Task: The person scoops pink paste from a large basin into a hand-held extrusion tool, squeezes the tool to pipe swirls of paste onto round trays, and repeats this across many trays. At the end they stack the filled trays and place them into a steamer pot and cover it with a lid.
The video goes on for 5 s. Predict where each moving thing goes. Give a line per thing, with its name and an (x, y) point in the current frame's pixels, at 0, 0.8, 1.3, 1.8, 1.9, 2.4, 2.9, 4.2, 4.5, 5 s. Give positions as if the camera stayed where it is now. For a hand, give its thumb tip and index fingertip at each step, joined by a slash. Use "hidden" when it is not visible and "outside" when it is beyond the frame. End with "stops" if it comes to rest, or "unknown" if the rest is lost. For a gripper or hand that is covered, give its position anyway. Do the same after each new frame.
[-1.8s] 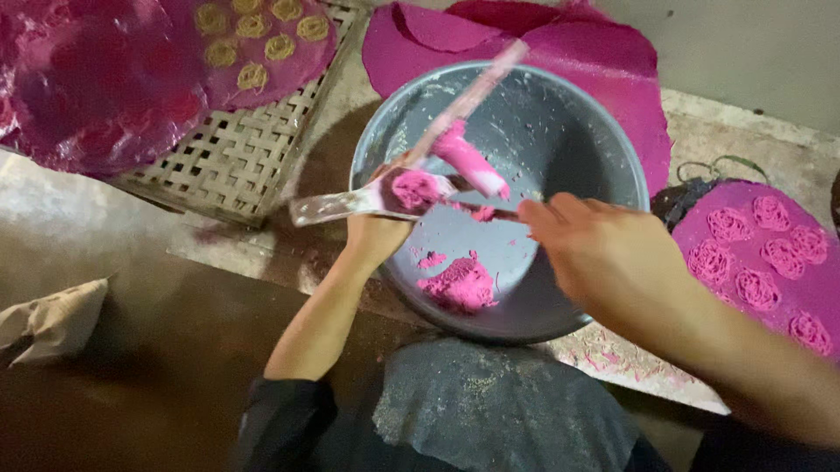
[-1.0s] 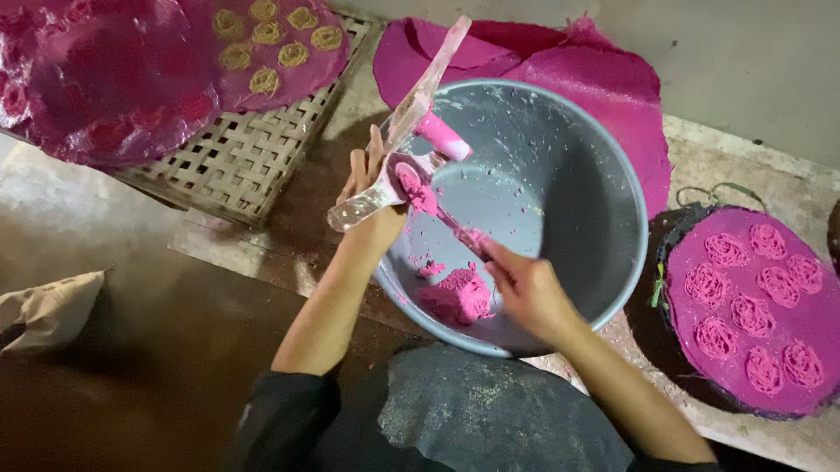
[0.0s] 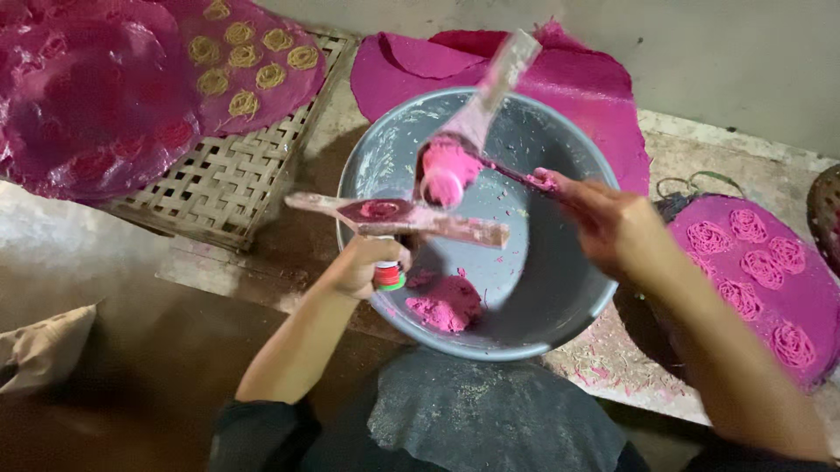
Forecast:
wooden hand-held extrusion press: (413, 203) (427, 209) (425, 204) (440, 233) (435, 237) (435, 238) (391, 200) (465, 301) (468, 266) (493, 242)
thin paste-covered scooping stick: (518, 177) (526, 196) (480, 193) (469, 245) (467, 249) (548, 264) (432, 239) (445, 257) (448, 262) (454, 271)
left hand: (402, 255)/(412, 238) (437, 246)/(410, 172) (441, 242)/(399, 165) (441, 254)/(446, 208) (439, 257)/(440, 207) (443, 259)/(445, 215) (396, 216)/(378, 170) (476, 330)/(480, 282) (463, 290)/(473, 260) (354, 272)/(341, 243)
right hand: (565, 212)/(546, 179) (559, 226)/(545, 211) (542, 229)/(524, 197) (498, 250)/(493, 245) (500, 251)/(493, 240) (479, 271)/(480, 262) (471, 272)/(466, 249) (489, 317)/(477, 261) (539, 342)/(497, 269) (545, 321)/(503, 275)

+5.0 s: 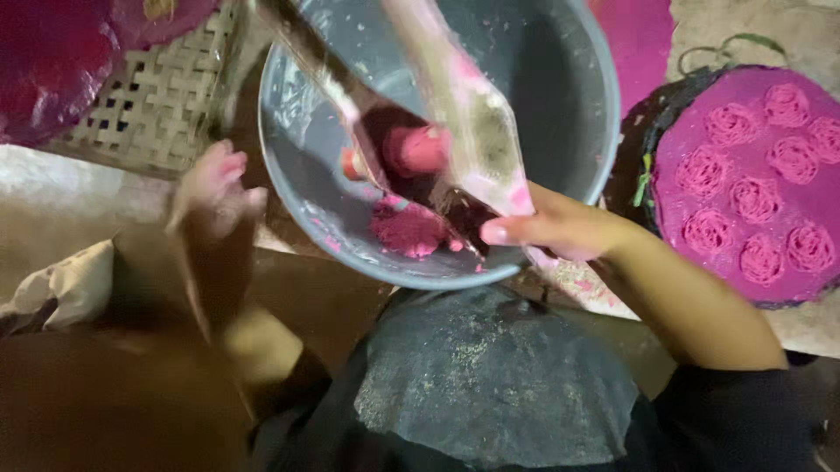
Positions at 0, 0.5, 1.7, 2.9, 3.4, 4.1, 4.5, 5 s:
wooden hand-held extrusion press: (427, 144) outside outside outside outside outside outside outside
thin paste-covered scooping stick: (413, 179) (429, 185) stops
single pink paste swirl: (763, 258) (763, 258) hidden hidden hidden (743, 270) (740, 285) (576, 164)
left hand: (269, 194)/(245, 161) (414, 320)/(404, 330) outside outside outside (747, 285)/(763, 256) (762, 299)/(800, 282) (599, 175)/(612, 151)
right hand: (484, 237)/(449, 184) (775, 319)/(694, 209) outside outside outside outside outside outside

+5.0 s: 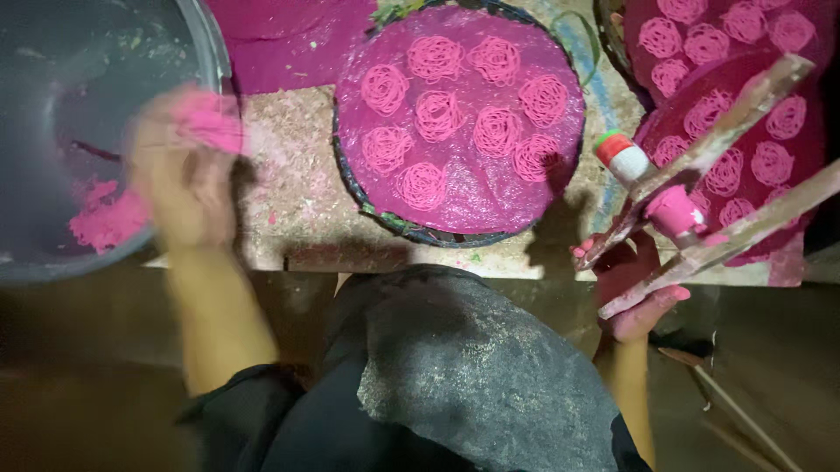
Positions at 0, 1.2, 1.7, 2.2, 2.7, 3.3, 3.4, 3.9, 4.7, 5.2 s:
wooden hand-held extrusion press: (680, 207) (545, 176) (548, 171) (547, 162) (643, 194) (588, 251) (581, 244) stops
single pink paste swirl: (210, 121) (164, 187) (164, 187) (164, 187) (164, 187) (164, 187) (164, 187) (164, 187) (164, 187) hidden
left hand: (170, 129)/(182, 103) (465, 66)/(494, 77) (468, 50)/(498, 67) (481, 111)/(507, 138) (349, 162)/(351, 139) (347, 163)/(334, 128) (346, 160)/(334, 127) (339, 160)/(333, 129) (343, 156)/(338, 124) (349, 150)/(340, 119)
right hand: (687, 298)/(626, 223) (607, 218)/(585, 261) (603, 210)/(590, 251) (601, 207)/(564, 220) (616, 260)/(621, 239) (565, 276)/(620, 268) (576, 242)/(618, 223) (564, 129)/(575, 105) (559, 130)/(583, 110) (576, 126)/(607, 98)

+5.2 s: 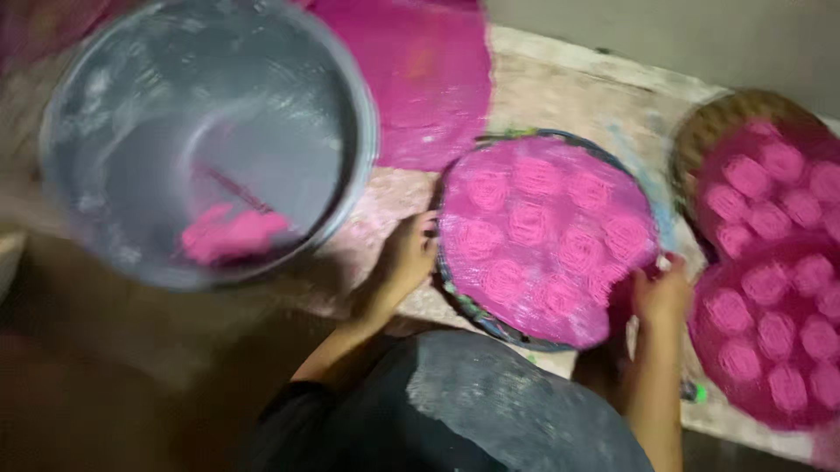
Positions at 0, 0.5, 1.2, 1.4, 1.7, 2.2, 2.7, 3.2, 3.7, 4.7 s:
round magenta sheet with bright pink swirls: (545, 239) (541, 225) (534, 222) (552, 233) (563, 257) stops
left hand: (431, 243)/(431, 216) (444, 244)/(440, 213) (444, 236)/(438, 206) (435, 237)/(430, 211) (432, 222)/(424, 199) (476, 276)/(484, 248) (562, 447)/(583, 444) outside (727, 398)/(750, 391) outside/(818, 469)
right hand: (634, 271)/(668, 255) (631, 259)/(654, 247) (632, 250)/(664, 218) (655, 261)/(692, 232) (690, 278)/(715, 264) outside outside outside outside unknown

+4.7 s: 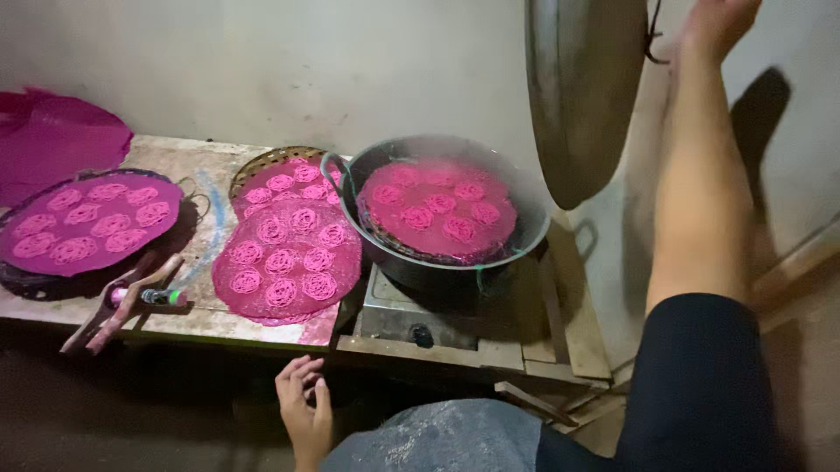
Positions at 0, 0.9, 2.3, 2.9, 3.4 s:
left hand: (321, 379)/(318, 362) (350, 356)/(352, 339) (311, 217)/(311, 205) (358, 154)/(377, 168) (379, 88)/(386, 89)

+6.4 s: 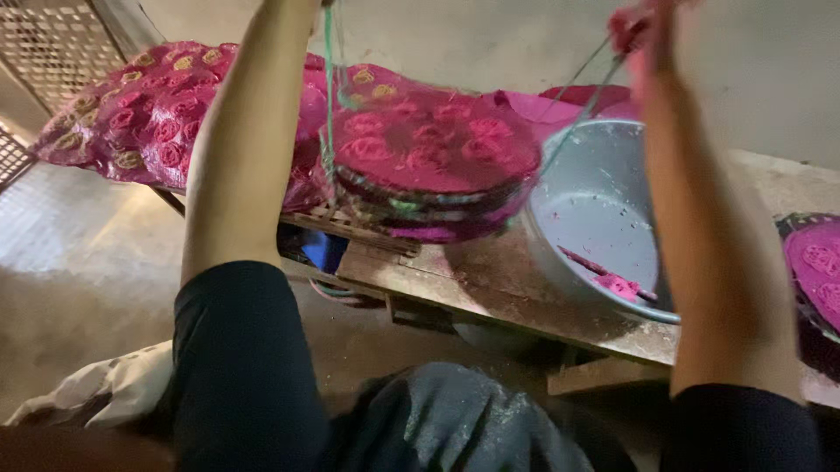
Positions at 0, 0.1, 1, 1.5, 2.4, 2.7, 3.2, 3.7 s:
stack of steamer trays with green string handles: (433, 177) (406, 181) (384, 221) stops
round mesh sheet with dark pink swirls: (433, 144) (401, 152) (343, 182) (343, 182) (401, 212) (439, 240) (450, 255) (430, 240)
right hand: outside outside (363, 314)/(382, 306) (305, 287)/(316, 284) (500, 292)/(520, 300) (514, 299)/(516, 313) (519, 292)/(521, 304) (511, 265)/(520, 276)

